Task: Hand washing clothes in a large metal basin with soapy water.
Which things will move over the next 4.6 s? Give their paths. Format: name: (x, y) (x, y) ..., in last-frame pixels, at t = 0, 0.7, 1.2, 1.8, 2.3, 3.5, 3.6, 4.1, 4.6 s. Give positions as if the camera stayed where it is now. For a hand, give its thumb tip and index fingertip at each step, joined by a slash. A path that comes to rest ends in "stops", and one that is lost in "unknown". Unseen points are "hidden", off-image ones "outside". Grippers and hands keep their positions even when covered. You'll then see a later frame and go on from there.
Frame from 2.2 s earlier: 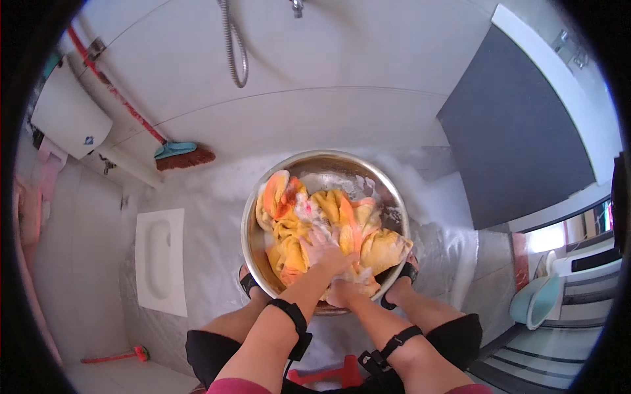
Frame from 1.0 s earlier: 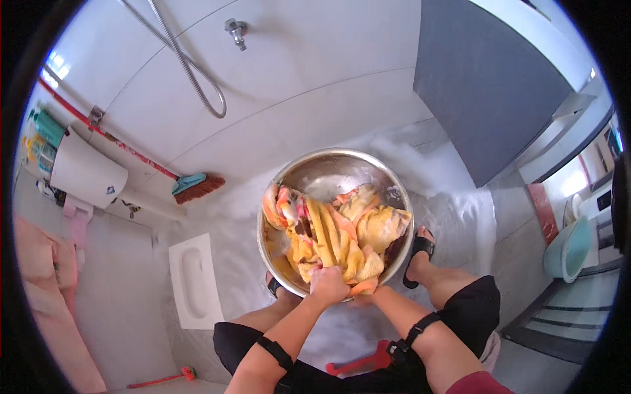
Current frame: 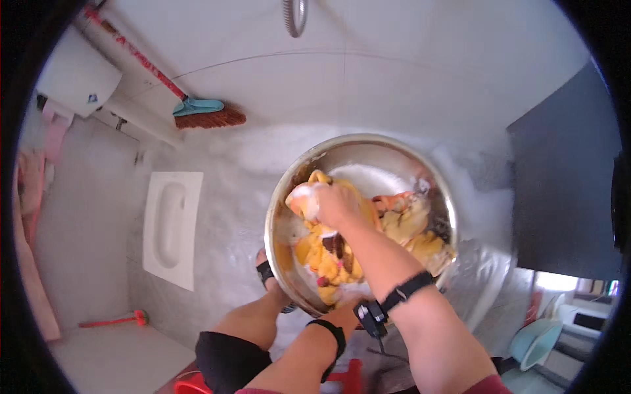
yellow floral blanket: (353, 234) (377, 260) (364, 239) (364, 236) (369, 257) (362, 242) (364, 241) (368, 255) (368, 257)
left hand: (370, 314)/(366, 301) (351, 246)/(333, 224) (381, 228)/(371, 213) (386, 264)/(373, 254) (366, 330)/(348, 318) (379, 320)/(375, 311) (377, 318)/(373, 308) (351, 321)/(351, 312) (402, 224)/(382, 218)
right hand: (321, 217)/(320, 198) (375, 308)/(381, 300) (359, 267)/(360, 258) (350, 264)/(351, 255) (375, 319)/(378, 312) (368, 231)/(374, 229) (365, 263)/(370, 262) (359, 301)/(366, 294) (358, 268)/(364, 255)

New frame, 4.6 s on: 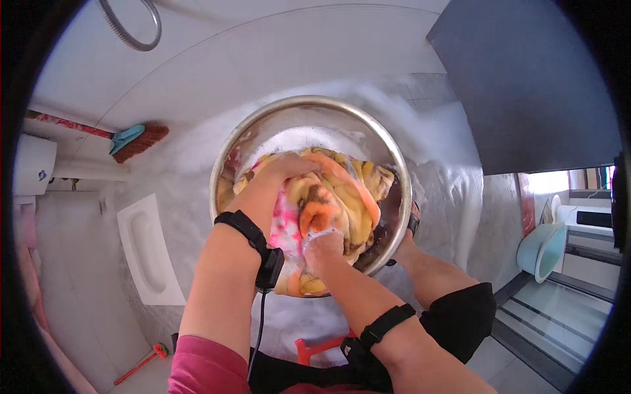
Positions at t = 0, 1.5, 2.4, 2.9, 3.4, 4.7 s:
yellow floral blanket: (315, 212) (315, 211) (305, 203) (295, 205) (320, 216) (319, 198)
left hand: (335, 168)/(318, 169) (325, 271)/(323, 264) (355, 264)/(353, 258) (328, 271)/(328, 265) (295, 228)/(277, 211) (328, 269)/(313, 249)
right hand: (308, 226)/(312, 212) (343, 278)/(349, 269) (337, 206)/(356, 206) (277, 190)/(279, 170) (334, 286)/(341, 273) (324, 280)/(335, 269)

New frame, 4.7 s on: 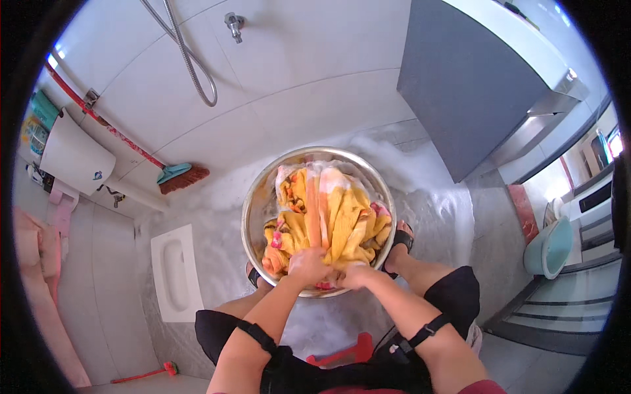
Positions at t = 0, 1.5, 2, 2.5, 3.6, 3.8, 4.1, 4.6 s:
yellow floral blanket: (325, 219) (326, 223) (321, 221) (322, 226) (321, 225) (322, 229) stops
left hand: (332, 269)/(321, 256) (358, 281)/(357, 282) (323, 280)/(322, 277) (329, 246)/(314, 260) (322, 262)/(318, 250) (319, 267)/(314, 253) (321, 277)/(318, 264) (317, 254)/(313, 249)
right hand: (332, 287)/(342, 282) (325, 199)/(328, 175) (318, 264)/(327, 250) (317, 280)/(314, 271) (324, 257)/(328, 251) (326, 259)/(328, 253) (328, 273)/(332, 261) (325, 250)/(326, 238)

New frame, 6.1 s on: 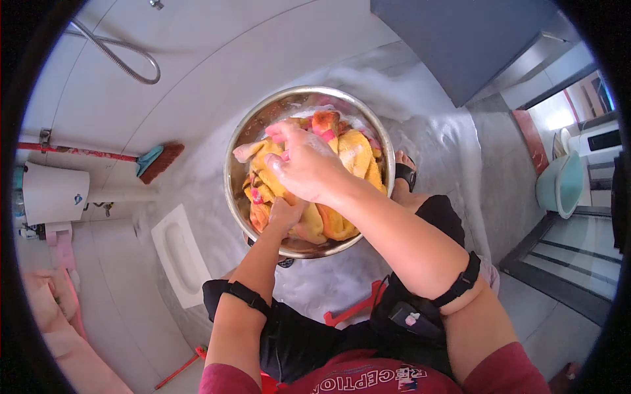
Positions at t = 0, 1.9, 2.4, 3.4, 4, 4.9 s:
yellow floral blanket: (315, 182) (308, 168) (312, 170) (308, 169) (317, 170) (310, 167)
left hand: (307, 198)/(287, 199) (234, 168)/(257, 155) (250, 170)/(281, 158) (257, 168)/(273, 160) (270, 172)/(305, 171) (240, 172)/(260, 154)
right hand: (271, 155)/(276, 131) (259, 156)/(246, 169) (262, 150)/(263, 144) (251, 197)/(262, 182) (275, 167)/(283, 151) (293, 150)/(303, 161)

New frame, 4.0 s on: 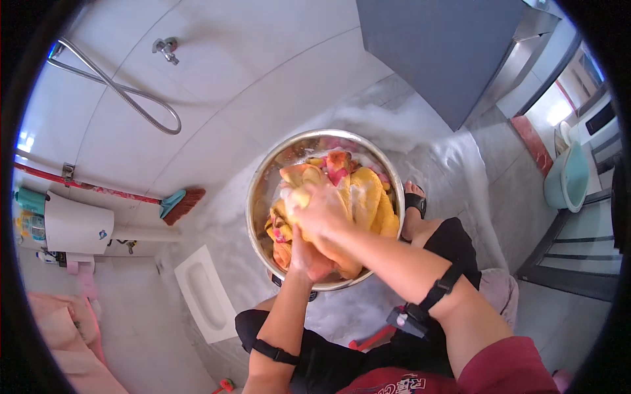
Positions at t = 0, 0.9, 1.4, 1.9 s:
left hand: (291, 214)/(322, 210) (264, 215)/(280, 198) (291, 216)/(294, 211) (294, 223)/(306, 217)
right hand: (295, 209)/(301, 193) (310, 192)/(320, 201) (323, 174)/(322, 178) (299, 227)/(306, 230)

